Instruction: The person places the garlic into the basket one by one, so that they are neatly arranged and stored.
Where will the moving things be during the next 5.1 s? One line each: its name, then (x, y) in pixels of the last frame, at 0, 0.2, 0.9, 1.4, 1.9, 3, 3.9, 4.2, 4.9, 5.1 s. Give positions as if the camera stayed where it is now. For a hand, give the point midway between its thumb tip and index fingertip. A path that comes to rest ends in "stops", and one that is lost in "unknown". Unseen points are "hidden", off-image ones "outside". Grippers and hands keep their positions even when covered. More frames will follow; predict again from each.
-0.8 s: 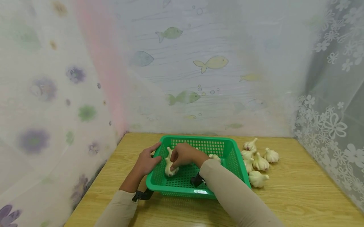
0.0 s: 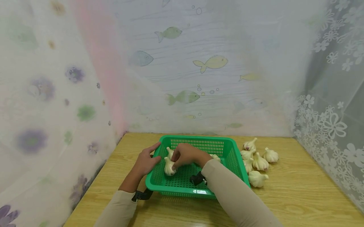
right hand: (170, 165) (171, 165) (173, 159) (177, 156) (196, 149) (248, 153) (257, 171) (257, 173) (257, 177) (257, 177)

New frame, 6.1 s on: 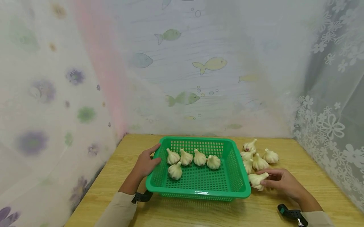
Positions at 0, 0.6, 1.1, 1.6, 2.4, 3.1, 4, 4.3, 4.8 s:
white garlic bulb: (257, 181) (258, 180) (258, 180) (259, 172) (247, 155) (223, 151) (200, 159) (197, 161) (192, 165)
right hand: (258, 176) (259, 173) (258, 176) (258, 169) (246, 154) (222, 152) (199, 159) (196, 161) (191, 165)

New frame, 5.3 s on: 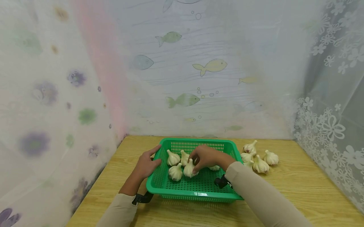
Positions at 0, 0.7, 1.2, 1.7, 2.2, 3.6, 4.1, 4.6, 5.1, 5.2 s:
right hand: (189, 169) (187, 166) (188, 164) (188, 165) (188, 164) (209, 149) (228, 148) (250, 149) (261, 152) (261, 154)

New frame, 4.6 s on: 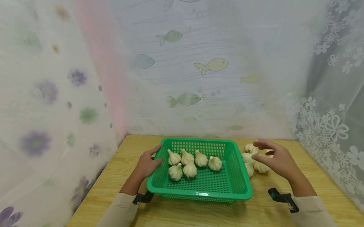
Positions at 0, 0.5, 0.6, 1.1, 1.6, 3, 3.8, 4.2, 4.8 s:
white garlic bulb: (261, 166) (261, 166) (261, 166) (261, 166) (262, 164) (265, 160) (256, 146) (246, 143) (229, 146)
right hand: (250, 149) (262, 152) (262, 154) (260, 160) (260, 164) (264, 160) (254, 144) (243, 141) (227, 144)

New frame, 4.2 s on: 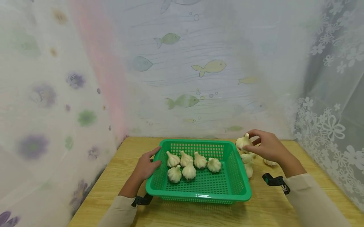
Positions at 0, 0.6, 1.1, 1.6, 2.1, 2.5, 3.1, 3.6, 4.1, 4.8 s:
white garlic bulb: (244, 143) (227, 147) (217, 154) (210, 160) (205, 167) (202, 170) (203, 173) stops
right hand: (242, 142) (225, 145) (216, 151) (208, 159) (203, 165) (201, 168) (201, 170) (200, 169) (202, 163) (214, 153)

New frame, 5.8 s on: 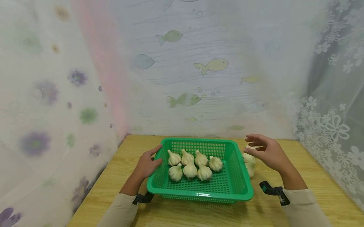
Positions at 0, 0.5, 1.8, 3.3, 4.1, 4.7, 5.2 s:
white garlic bulb: (273, 159) (273, 159) (272, 158) (273, 150) (267, 143) (260, 142) (253, 144)
right hand: (244, 143) (259, 141) (267, 156) (270, 148) (265, 141) (257, 141) (251, 143)

